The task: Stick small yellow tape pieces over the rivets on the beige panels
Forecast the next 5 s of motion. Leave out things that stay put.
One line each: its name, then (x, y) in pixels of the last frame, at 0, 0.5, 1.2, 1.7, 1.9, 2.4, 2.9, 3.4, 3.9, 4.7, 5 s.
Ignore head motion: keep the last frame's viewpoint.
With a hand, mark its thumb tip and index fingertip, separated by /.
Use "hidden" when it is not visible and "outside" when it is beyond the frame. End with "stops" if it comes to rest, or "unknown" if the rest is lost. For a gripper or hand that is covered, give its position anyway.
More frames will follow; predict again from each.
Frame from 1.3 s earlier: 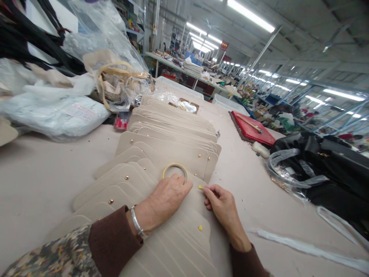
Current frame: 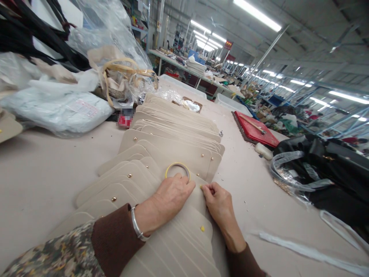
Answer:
yellow tape roll: (178, 175) (177, 175) (182, 170) (185, 176) (185, 176) (186, 174) (174, 151) (176, 164) (169, 172) stops
small yellow tape piece: (202, 186) (201, 187) (201, 203) (201, 203) (201, 203) (201, 203) (201, 203) (201, 203) hidden hidden hidden
small yellow tape piece: hidden hidden hidden hidden hidden (199, 184) (214, 172) (202, 180) (197, 193) stops
left hand: (185, 188)/(187, 192) (185, 189)/(187, 192) (190, 180)/(200, 174) (195, 190)/(203, 176) (193, 190)/(203, 178) (195, 186)/(194, 194) (182, 165)/(183, 167) (181, 179)/(182, 182) (174, 186)/(176, 190) stops
right hand: (204, 186)/(205, 189) (203, 187)/(201, 191) (205, 191)/(203, 193) (203, 192)/(196, 187) (203, 191)/(196, 191) (202, 185)/(200, 190) (216, 174)/(211, 174) (205, 181)/(202, 183) (198, 193)/(199, 198) (196, 196)/(196, 201) (197, 195)/(195, 196)

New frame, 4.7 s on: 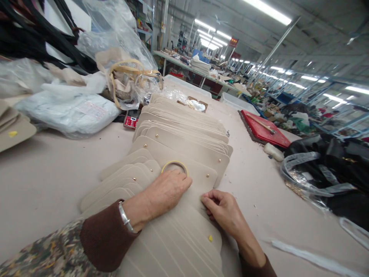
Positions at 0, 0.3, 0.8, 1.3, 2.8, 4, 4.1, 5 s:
yellow tape roll: (174, 173) (174, 173) (173, 173) (189, 176) (184, 177) (184, 178) (183, 177) (194, 182)
small yellow tape piece: hidden hidden hidden hidden (211, 189) (205, 196) (204, 194) (204, 203)
left hand: (181, 186)/(183, 190) (181, 186)/(183, 190) (182, 186)/(183, 190) (197, 190)/(204, 188) (191, 193)/(191, 197) (191, 193)/(192, 198) (191, 191)/(192, 196) (202, 198)/(207, 193)
right hand: (203, 198)/(203, 204) (204, 198)/(202, 199) (205, 199)/(202, 203) (202, 202)/(201, 212) (211, 186)/(210, 191) (208, 196)/(205, 199) (208, 194)/(205, 200) (211, 198)/(205, 201)

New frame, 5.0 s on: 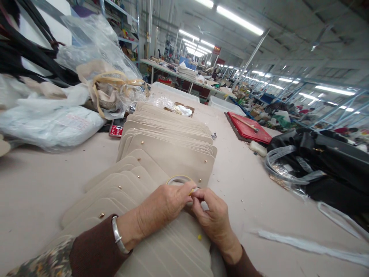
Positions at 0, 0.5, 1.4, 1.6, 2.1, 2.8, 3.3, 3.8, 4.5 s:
yellow tape roll: (180, 185) (182, 181) (172, 173) (171, 173) (170, 174) (177, 181) (177, 181) (172, 175) (171, 176)
small yellow tape piece: hidden (200, 186) (198, 194) (197, 194) (198, 195) hidden hidden hidden hidden
small yellow tape piece: hidden hidden hidden hidden hidden hidden (191, 192) (204, 188) (200, 190)
left hand: (189, 199)/(194, 194) (189, 190)/(188, 196) (178, 189)/(179, 192) (178, 189)/(179, 192) (177, 188)/(179, 192) (189, 194)/(197, 180) (187, 195)/(188, 198) (180, 190)/(181, 194) (179, 191)/(180, 195)
right hand: (197, 198)/(191, 201) (201, 185)/(200, 190) (200, 194)/(198, 199) (201, 193)/(202, 191) (201, 194)/(198, 198) (201, 193)/(198, 191) (197, 198)/(192, 200) (206, 186)/(206, 191) (204, 190)/(205, 187)

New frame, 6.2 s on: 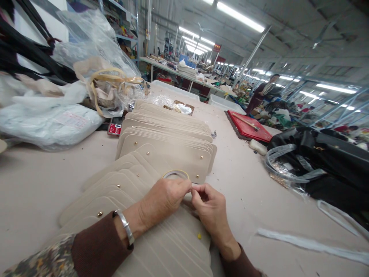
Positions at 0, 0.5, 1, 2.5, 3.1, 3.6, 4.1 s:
yellow tape roll: (176, 179) (169, 165) (170, 169) (184, 176) (177, 178) (172, 172) (170, 172)
small yellow tape piece: hidden (206, 180) (197, 188) (195, 201) (195, 201) (195, 201) hidden
small yellow tape piece: hidden hidden hidden hidden (191, 188) (207, 182) (199, 190)
left hand: (187, 189)/(185, 196) (177, 178)/(180, 179) (178, 184)/(180, 186) (187, 190)/(200, 181) (187, 192)/(189, 192) (183, 185)/(183, 190) (179, 187)/(179, 191)
right hand: (194, 191)/(191, 193) (206, 181)/(206, 184) (198, 188)/(197, 192) (199, 189)/(195, 191) (196, 194)/(191, 195) (204, 182)/(205, 186) (200, 189)/(201, 194)

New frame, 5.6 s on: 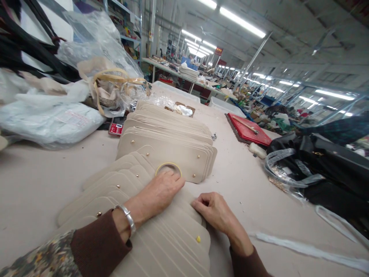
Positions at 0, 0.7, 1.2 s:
fanned stack of beige panels: (143, 229) (143, 229) (125, 271)
left hand: (176, 186)/(178, 191) (183, 179)/(189, 168) (170, 163)/(176, 151)
right hand: (195, 202)/(199, 214) (197, 192)/(195, 189) outside

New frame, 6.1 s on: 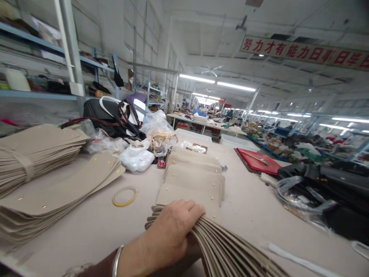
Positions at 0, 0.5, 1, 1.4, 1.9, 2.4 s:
fanned stack of beige panels: (205, 242) (179, 227) (177, 226) (173, 219) (173, 215) (182, 185)
beige riveted panel: (189, 195) (189, 195) (189, 195) (189, 195) (191, 194) (215, 174)
left hand: (188, 233)/(202, 224) (174, 212)/(185, 211) (170, 216)/(183, 217) (169, 217)/(185, 216) (169, 213)/(184, 212) (185, 185)/(191, 179)

